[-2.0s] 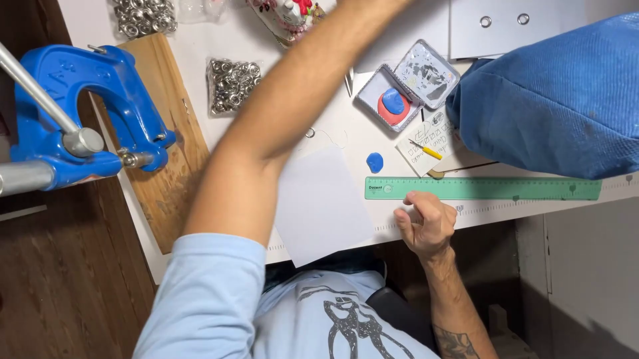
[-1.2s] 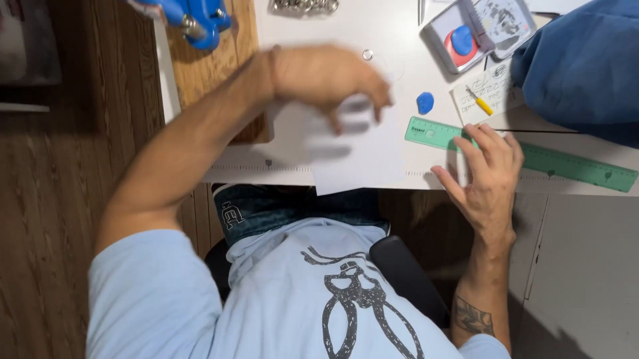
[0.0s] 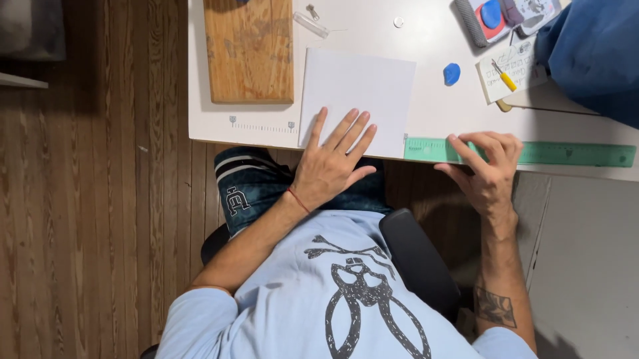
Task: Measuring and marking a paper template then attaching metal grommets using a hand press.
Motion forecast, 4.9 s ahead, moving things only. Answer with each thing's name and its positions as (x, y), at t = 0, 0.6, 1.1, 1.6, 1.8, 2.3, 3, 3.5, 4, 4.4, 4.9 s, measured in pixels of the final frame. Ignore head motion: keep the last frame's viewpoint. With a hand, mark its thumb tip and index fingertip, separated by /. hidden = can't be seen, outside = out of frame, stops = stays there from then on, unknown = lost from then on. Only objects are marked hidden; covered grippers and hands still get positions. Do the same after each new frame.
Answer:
white square sheet: (357, 104) (354, 101) (356, 100) (356, 100) (356, 100) (356, 100) (356, 100) (356, 100) (356, 100) (356, 98) (382, 99)
green plastic ruler: (518, 153) (500, 129) (496, 124) (489, 128) (489, 128) (489, 128) (489, 128) (489, 128) (489, 128) (489, 128) (473, 137)
blue tailor's chalk: (451, 74) (451, 74) (451, 74) (451, 74) (452, 69) (395, 99) (388, 113) (392, 108) (393, 102) (458, 110) (432, 174)
left hand: (374, 170)/(375, 127) (388, 168)/(390, 133) (387, 159)/(391, 131) (386, 157)/(389, 131) (385, 158)/(388, 132) (383, 154)/(386, 130) (385, 155)/(385, 132) (383, 159)/(387, 132) (384, 158)/(387, 133) (387, 165)/(383, 124) (374, 169)/(366, 122)
right hand: (433, 165)/(451, 141) (416, 138)/(420, 117) (430, 134)/(429, 123) (458, 92)/(469, 77) (441, 77)/(458, 63) (393, 96)/(395, 78) (380, 107)/(394, 107) (384, 103)/(399, 102) (387, 96)/(398, 95) (456, 107)/(461, 105) (432, 170)/(429, 164)

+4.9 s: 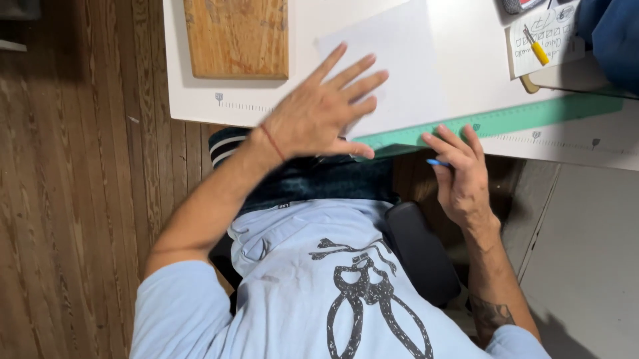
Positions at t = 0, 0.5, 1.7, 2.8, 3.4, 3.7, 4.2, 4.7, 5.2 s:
white square sheet: (387, 75) (397, 48) stops
green plastic ruler: (489, 124) (475, 98) stops
blue tailor's chalk: (438, 163) (476, 126) (486, 121) (486, 119) (434, 75) (426, 74) (419, 77) (422, 75) (412, 80)
left hand: (374, 157)/(368, 101) (397, 151)/(401, 105) (392, 154)/(388, 112) (388, 152)/(388, 112) (387, 150)/(390, 111) (388, 148)/(389, 110) (387, 146)/(389, 110) (388, 140)/(389, 109) (388, 140)/(389, 109)
right hand: (440, 160)/(437, 153) (474, 130)/(472, 122) (492, 125)/(490, 125) (490, 124)/(491, 121) (431, 78)/(437, 68) (428, 74)/(423, 67) (421, 79)/(416, 71) (424, 74)/(418, 70) (420, 78)/(414, 72)

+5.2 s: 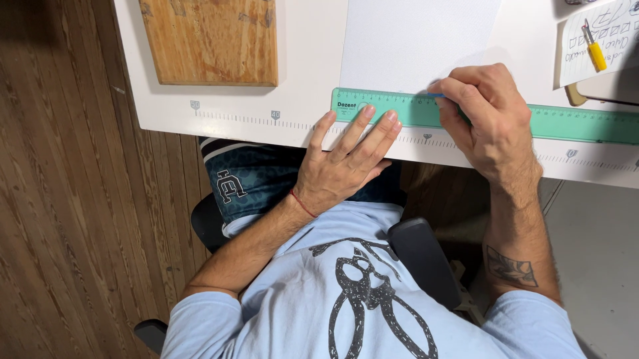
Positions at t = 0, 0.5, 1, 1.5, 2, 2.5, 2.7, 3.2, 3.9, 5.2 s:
green plastic ruler: (501, 118) (501, 118) (501, 118) (501, 118) (501, 118) (501, 118) (501, 118) (501, 118) (501, 118) (599, 131)
blue tailor's chalk: (431, 95) (431, 93) (468, 84) (405, 81) (393, 86) (381, 87) (386, 86) (379, 89) (462, 64) (549, 47)
left hand: (396, 154)/(399, 123) (395, 153)/(400, 123) (390, 155)/(400, 123) (395, 155)/(400, 121) (395, 156)/(399, 121) (396, 155)/(402, 121) (395, 154)/(402, 121) (395, 153)/(401, 121) (393, 157)/(401, 122) (371, 166)/(367, 138)
right hand: (441, 90)/(434, 83) (442, 89)/(434, 84) (467, 82)/(464, 78) (406, 82)/(401, 74) (391, 86)/(387, 75) (380, 86)/(374, 75) (384, 87)/(378, 76) (381, 88)/(373, 76) (462, 65)/(457, 60) (598, 147)/(592, 132)

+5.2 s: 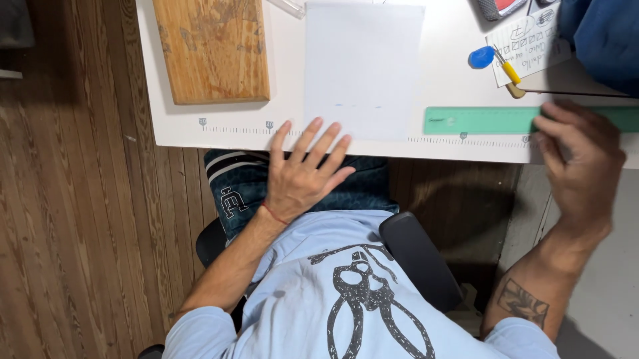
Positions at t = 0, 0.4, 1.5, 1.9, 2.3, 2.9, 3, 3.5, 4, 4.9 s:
white square sheet: (361, 73) (357, 81) (366, 66) (368, 66) (368, 64) (366, 65) (366, 65) (364, 70) (367, 62) (374, 59)
yellow-handled seam ripper: (507, 67) (516, 61) (361, 115) (360, 115) (359, 111) (355, 107) (354, 107) (351, 123) stops
left hand: (357, 165)/(349, 136) (333, 129)/(296, 105) (332, 120)/(335, 76) (332, 120)/(337, 77) (333, 119)/(337, 73) (335, 118)/(335, 73) (335, 118)/(336, 73) (336, 121)/(332, 77) (335, 104)/(340, 74) (334, 107)/(329, 71)
right hand: (545, 130)/(536, 117) (517, 64)/(525, 60) (367, 127)/(372, 127) (366, 126)/(370, 125) (361, 117)/(366, 117) (351, 114)/(355, 112) (349, 114)/(355, 111) (350, 122)/(369, 134) (354, 123)/(360, 134) (346, 126)/(359, 132)

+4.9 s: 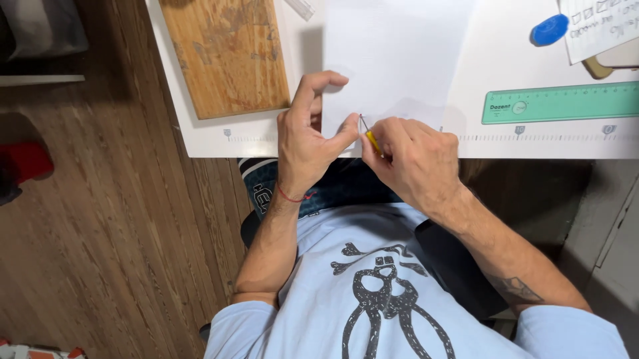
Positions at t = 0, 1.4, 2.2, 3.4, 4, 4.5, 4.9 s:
white square sheet: (389, 72) (374, 77) (369, 69) (365, 70) stops
yellow-handled seam ripper: (370, 136) (368, 129) (373, 95) (370, 90) (369, 91) (368, 95) (369, 98)
left hand: (352, 118)/(343, 82) (348, 118)/(329, 88) (353, 120)/(352, 92) (356, 120)/(355, 84) (356, 119)/(354, 81) stops
right hand: (368, 134)/(382, 141) (366, 129)/(378, 143) (371, 94)/(365, 92) (362, 84)/(366, 102) (360, 91)/(364, 104) (361, 98)/(358, 104) (363, 100)/(357, 107)

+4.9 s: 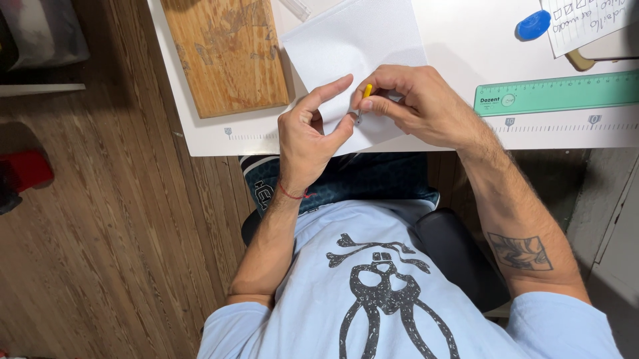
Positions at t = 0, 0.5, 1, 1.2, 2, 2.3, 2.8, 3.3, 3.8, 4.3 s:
white square sheet: (359, 70) (360, 72) (375, 71) (377, 71) (367, 71) (355, 83) stops
yellow-handled seam ripper: (365, 98) (395, 68) (421, 125) (418, 125) (415, 119) (402, 115) (401, 112) (392, 112) (385, 114) (385, 118)
left hand: (352, 115)/(350, 79) (356, 122)/(349, 79) (367, 122)/(362, 91) (366, 119)/(361, 90) (361, 120)/(354, 87) (378, 130)/(359, 80) (386, 129)/(390, 79) (383, 131)/(387, 79) (382, 130)/(386, 76) (384, 129)/(383, 74)
right hand: (360, 99)/(355, 107) (392, 62)/(388, 69) (408, 124)/(418, 118) (408, 124)/(417, 119) (406, 118)/(409, 114) (408, 117)/(407, 108) (403, 112)/(403, 105) (396, 107)/(393, 105) (388, 107)/(386, 106) (388, 117)/(394, 111)

